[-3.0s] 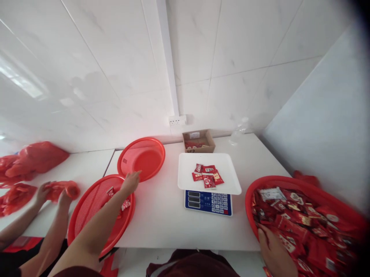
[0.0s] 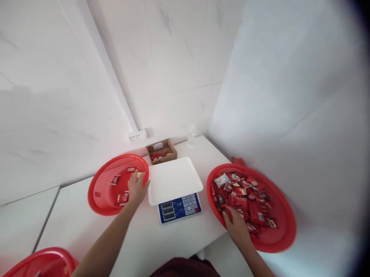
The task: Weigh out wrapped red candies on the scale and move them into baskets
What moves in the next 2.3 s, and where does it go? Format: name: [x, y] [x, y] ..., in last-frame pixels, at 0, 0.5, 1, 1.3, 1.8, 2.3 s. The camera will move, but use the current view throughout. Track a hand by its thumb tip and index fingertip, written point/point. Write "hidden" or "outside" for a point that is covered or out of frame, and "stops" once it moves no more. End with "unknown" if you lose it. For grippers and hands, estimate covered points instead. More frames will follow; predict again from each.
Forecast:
red candy with yellow label: [139, 175] [121, 182] stops
left hand: [148, 183]/[149, 175] [127, 212]/[126, 207] [171, 207]/[170, 200] [194, 217]/[194, 208] [203, 215]/[203, 208] [207, 212]/[207, 206]
right hand: [226, 213]/[224, 207] [233, 210]/[238, 199] [240, 196]/[240, 189] [237, 198]/[236, 193] [240, 196]/[241, 187] [244, 199]/[239, 195]

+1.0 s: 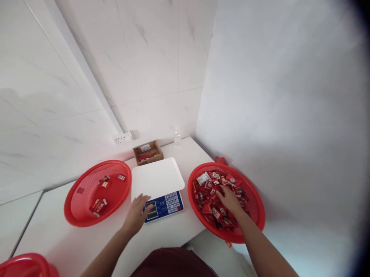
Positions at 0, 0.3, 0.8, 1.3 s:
left hand: [149, 206]/[151, 199] [171, 213]/[172, 205] [179, 211]/[180, 204] [183, 208]/[185, 203]

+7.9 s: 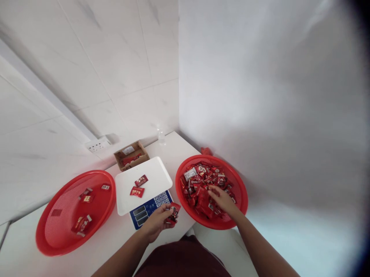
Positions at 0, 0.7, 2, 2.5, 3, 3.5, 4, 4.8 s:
handful of red wrapped candies: [172, 214] [185, 203] [187, 200] [183, 204] [190, 197] [171, 206] [135, 206] [125, 234]
orange-red wrapped candy: hidden hidden hidden [219, 187] [206, 191] [177, 201] [157, 207] [141, 191]
left hand: [175, 208]/[174, 209] [190, 198]/[186, 200] [189, 196]/[185, 199] [187, 199]/[184, 199] [191, 187]/[194, 191] [177, 201]/[172, 198] [133, 195]/[135, 200] [128, 229]/[128, 228]
right hand: [210, 191]/[208, 186] [215, 180]/[215, 173] unknown

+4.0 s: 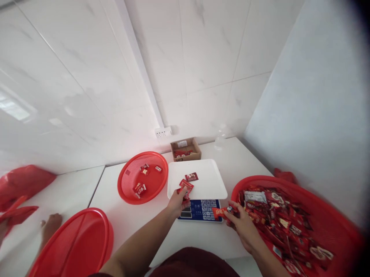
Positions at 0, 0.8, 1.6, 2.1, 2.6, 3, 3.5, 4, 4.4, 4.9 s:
handful of red wrapped candies: [185, 196] [173, 216] [175, 218] [177, 216] [174, 216] [175, 215] [199, 229] hidden hidden hidden
orange-red wrapped candy: [219, 212] [200, 187] [200, 187] [200, 187] [200, 187] [200, 187] [200, 187] [200, 187] [205, 181] [205, 182]
left hand: [186, 185]/[185, 190] [176, 213]/[175, 211] [179, 218]/[178, 214] [180, 216]/[179, 213] [178, 216]/[176, 214] [181, 216]/[179, 213] [200, 235]/[200, 224] [203, 192]/[198, 175] [209, 184]/[207, 175] [195, 192]/[193, 178]
right hand: [223, 210]/[228, 202] [211, 196]/[215, 191] [199, 194]/[203, 187] [194, 198]/[190, 187] [203, 192]/[201, 185] [196, 194]/[194, 186] [199, 228]/[197, 230] [268, 240]/[285, 231] [270, 243]/[285, 233] [254, 222]/[259, 208]

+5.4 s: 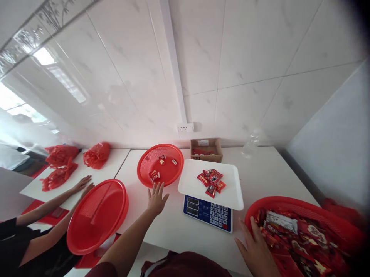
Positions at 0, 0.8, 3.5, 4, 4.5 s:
red plastic basket: [97, 215] [90, 196] [155, 165] stops
pile of red wrapped candies: [210, 181] [210, 181] [212, 174] [209, 172] [213, 172]
left hand: [167, 194]/[164, 183] [129, 186]/[125, 176] [212, 184]/[213, 170] [204, 175]/[207, 171] [221, 177]/[214, 168]
right hand: [238, 236]/[239, 220] [239, 251]/[254, 241] unknown

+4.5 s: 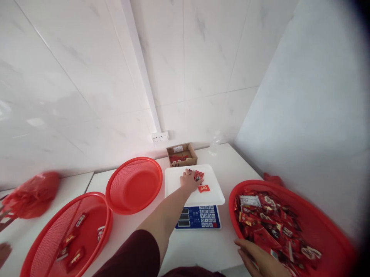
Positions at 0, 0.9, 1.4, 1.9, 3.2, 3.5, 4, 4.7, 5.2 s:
pile of red wrapped candies: [196, 176] [200, 191] [165, 192] [132, 192] stops
red candy with white label: hidden hidden hidden hidden hidden [239, 233] [191, 195] stops
orange patterned candy: hidden hidden hidden hidden [302, 230] [251, 219] [209, 193] [207, 188] [207, 188]
left hand: [203, 179]/[194, 172] [205, 193]/[203, 188] unknown
right hand: [240, 249]/[232, 241] [244, 240]/[241, 235] [244, 239]/[240, 234] [254, 241]/[250, 220] [295, 228]/[291, 223] [245, 223]/[244, 217] [213, 196]/[212, 190] [259, 232]/[256, 233] [253, 231]/[247, 216]

